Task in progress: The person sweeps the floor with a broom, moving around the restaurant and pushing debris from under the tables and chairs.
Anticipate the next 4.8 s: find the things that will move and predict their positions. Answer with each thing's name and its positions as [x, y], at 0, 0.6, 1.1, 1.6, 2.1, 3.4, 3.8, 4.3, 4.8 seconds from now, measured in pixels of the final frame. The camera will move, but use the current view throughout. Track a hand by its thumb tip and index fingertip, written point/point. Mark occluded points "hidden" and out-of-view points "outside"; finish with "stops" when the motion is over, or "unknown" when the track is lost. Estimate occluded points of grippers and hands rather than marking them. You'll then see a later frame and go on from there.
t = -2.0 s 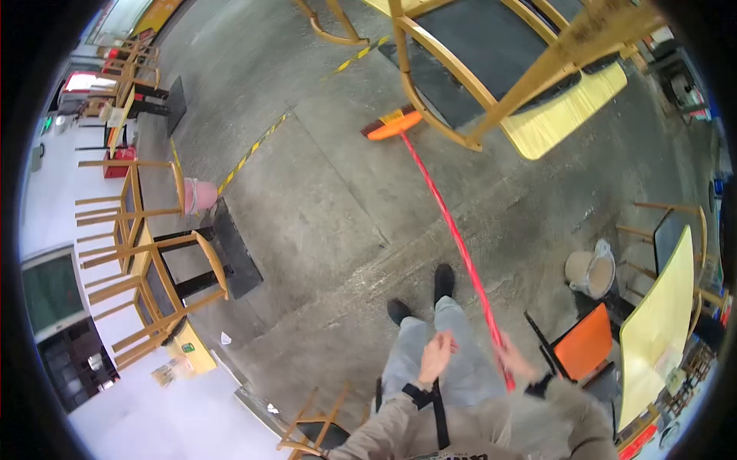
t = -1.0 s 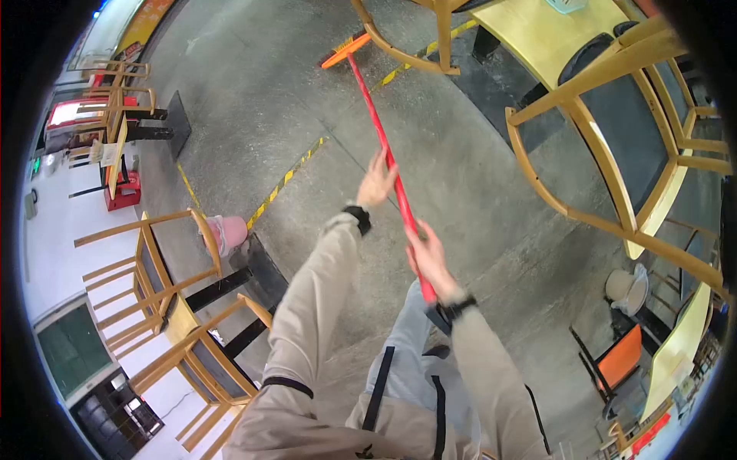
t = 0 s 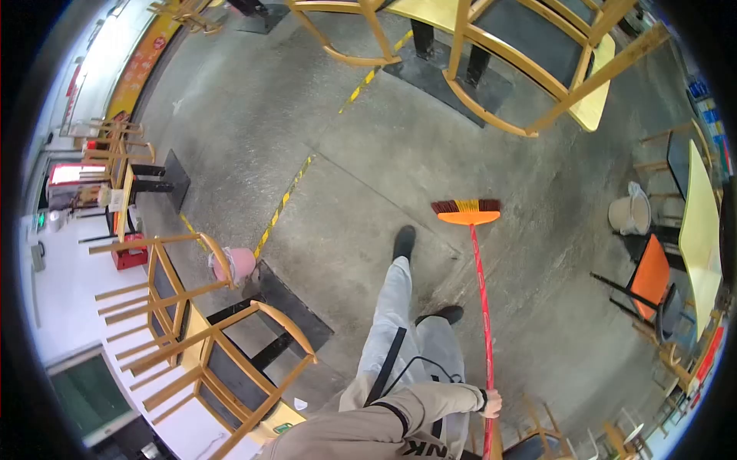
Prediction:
broom with red handle and orange head: [485, 305] [331, 113] [313, 109] [464, 247] [491, 285] [514, 329] [556, 271] [485, 334] [422, 412]
left hand: [495, 416]/[491, 408] [356, 154]/[355, 153] [335, 142]/[332, 130] [505, 348]/[510, 337] [531, 374]/[524, 370] [552, 402]/[542, 399] [559, 337]/[555, 327] [456, 389]/[452, 378] outside
right hand: [483, 455]/[480, 456] [368, 195]/[375, 209] [336, 157]/[331, 163] [527, 374]/[520, 387] [539, 418]/[542, 423] [555, 452]/outside [560, 387]/[548, 396] [470, 388]/[459, 393] [405, 423]/[409, 428]

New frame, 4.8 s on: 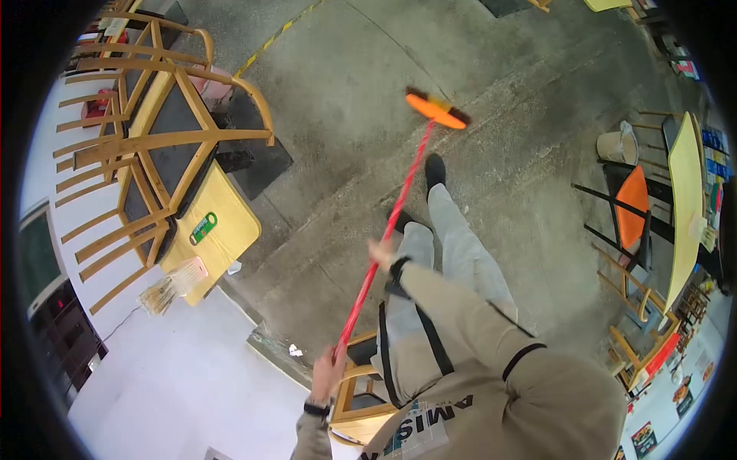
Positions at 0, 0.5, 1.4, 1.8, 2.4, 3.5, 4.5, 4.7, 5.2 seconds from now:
broom with red handle and orange head: [397, 209] [355, 209] [419, 167] [387, 163] [452, 128] [289, 273] [312, 281] [286, 294] [219, 369]
left hand: [343, 349]/[341, 353] [354, 368]/[353, 374] [382, 335]/[375, 355] [386, 368]/[385, 377] [419, 218]/[410, 230] [263, 377]/[267, 381] [268, 345]/[268, 350] [250, 364]/[250, 365] [220, 428]/[224, 435]
right hand: [366, 239]/[369, 251] [346, 251]/[345, 261] [391, 231]/[395, 230] [377, 226]/[379, 237] [449, 128]/[444, 136] [289, 279]/[288, 285] [335, 264]/[336, 258] [303, 290]/[304, 280] [227, 372]/[230, 374]

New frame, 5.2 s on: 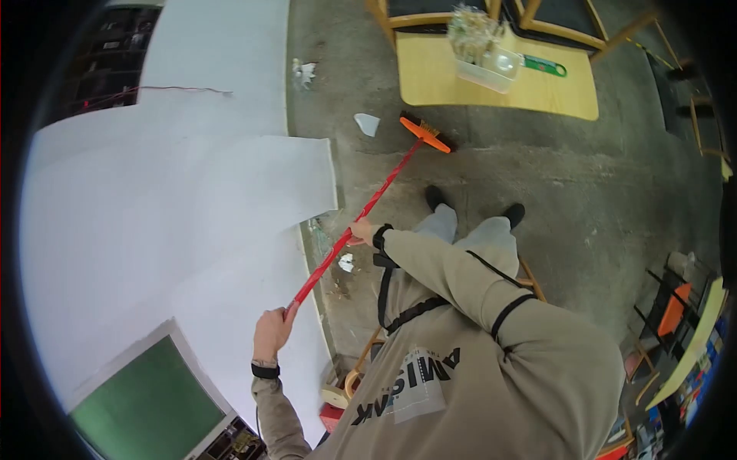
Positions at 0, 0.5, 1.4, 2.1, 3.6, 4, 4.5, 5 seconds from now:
broom with red handle and orange head: [368, 207] [444, 201] [318, 160] [229, 109] [194, 46] [215, 30] outside [210, 10]
left hand: [297, 306]/[286, 321] [363, 283]/[353, 287] [246, 169]/[233, 168] [197, 135]/[190, 139] [244, 81]/[260, 77] [232, 43]/[245, 36] [227, 20]/[229, 19] [228, 34]/[234, 30]
right hand: [348, 223]/[347, 229] [430, 198]/[430, 202] [342, 157]/[341, 159] [254, 106]/[253, 111] [192, 32]/[195, 45] [186, 21]/[191, 26] outside outside

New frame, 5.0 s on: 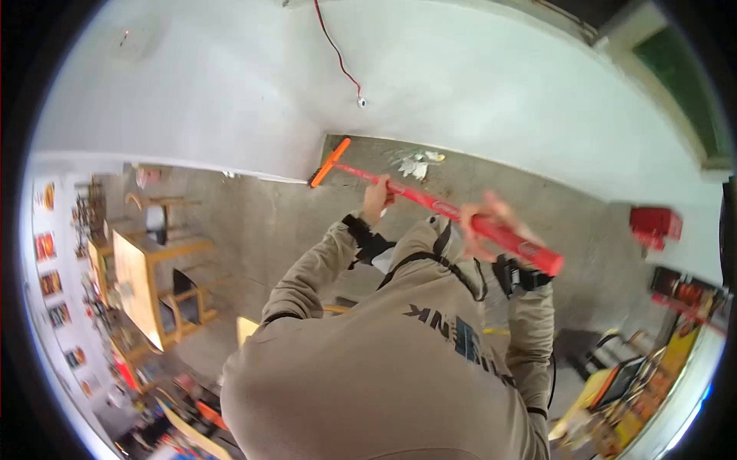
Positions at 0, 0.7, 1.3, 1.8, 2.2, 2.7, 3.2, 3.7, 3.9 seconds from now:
broom with red handle and orange head: [412, 194] [505, 186] [452, 231] [447, 219] [531, 166] [563, 183] [613, 287] [630, 360] [626, 379]
flat white paper scrap: [382, 260] [382, 260] [382, 260] [382, 260] [602, 232] [412, 194] stops
left hand: [387, 175]/[392, 186] [484, 174]/[488, 181] [432, 221]/[436, 226] [441, 203]/[448, 203] [516, 152]/[528, 157] [536, 170]/[531, 167] [579, 274]/[582, 266] [611, 352]/[616, 345] [610, 370]/[613, 362]
right hand: [499, 195]/[474, 236] [587, 198]/[568, 195] [519, 214]/[510, 222] [497, 195]/[504, 199] [588, 138]/[592, 150] [622, 169]/[608, 174] [655, 282]/[655, 283] [643, 385]/[650, 370] [639, 401]/[646, 388]

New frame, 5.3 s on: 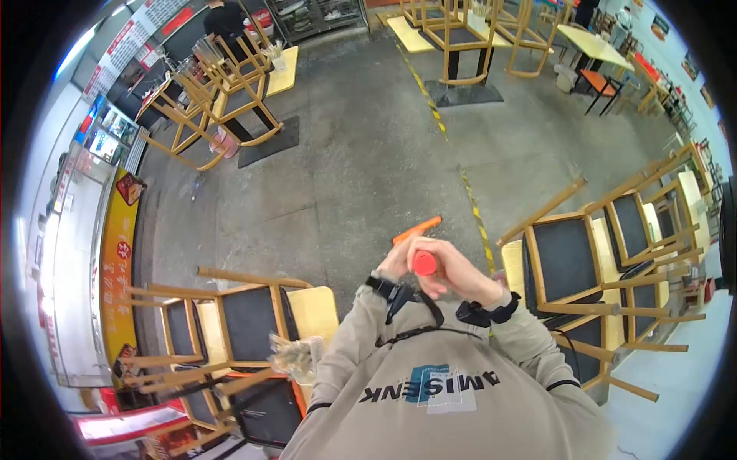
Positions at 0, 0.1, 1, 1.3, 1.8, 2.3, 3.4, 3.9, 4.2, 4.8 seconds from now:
broom with red handle and orange head: [421, 247] [413, 213] [387, 52] [370, 36] [367, 24] [378, 36] [352, 42] [378, 72] [391, 116] [376, 56]
left hand: [424, 240]/[431, 238] [417, 207]/[422, 213] [394, 68]/[393, 72] [377, 47]/[379, 50] [376, 35]/[375, 37] [383, 45]/[381, 44] [353, 53]/[354, 54] [382, 84]/[383, 85] [383, 116]/[380, 119] [374, 64]/[375, 65]
right hand: [422, 246]/[417, 268] [411, 212]/[407, 232] [393, 40]/[386, 46] [379, 26]/[373, 31] [371, 17]/[369, 23] [378, 37]/[375, 39] [349, 46]/[345, 49] [380, 82]/[377, 87] [373, 121]/[370, 132] [368, 63]/[364, 70]

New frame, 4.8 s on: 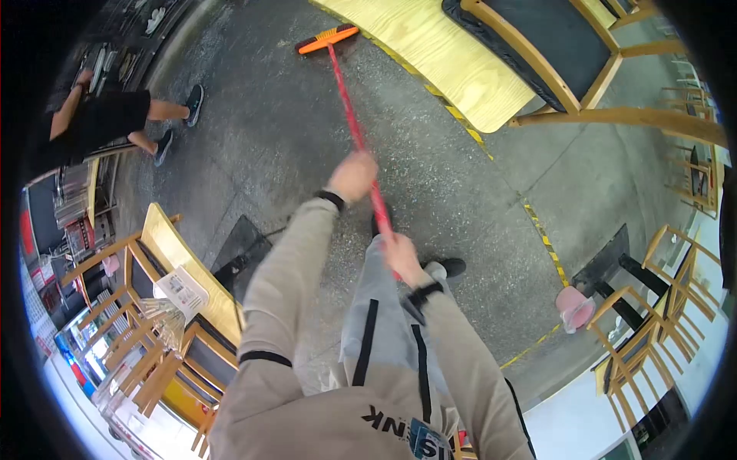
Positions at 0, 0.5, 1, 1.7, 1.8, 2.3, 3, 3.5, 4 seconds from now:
broom with red handle and orange head: [360, 147] [461, 229] [524, 324] [360, 229] [351, 231] [476, 287] [536, 310] [546, 300] [576, 289]
left hand: [374, 178]/[374, 173] [480, 268]/[481, 257] [535, 396]/[529, 392] [385, 238]/[375, 238] [380, 249]/[373, 249] [512, 319]/[510, 312] [553, 369]/[549, 369] [554, 340]/[547, 338] [586, 354]/[573, 352]
right hand: [388, 229]/[387, 248] [496, 309]/[490, 320] [538, 426]/[533, 432] [402, 291]/[408, 302] [396, 301]/[400, 316] [522, 351]/[521, 360] [557, 396]/[554, 400] [557, 383]/[549, 392] [570, 402]/[560, 417]

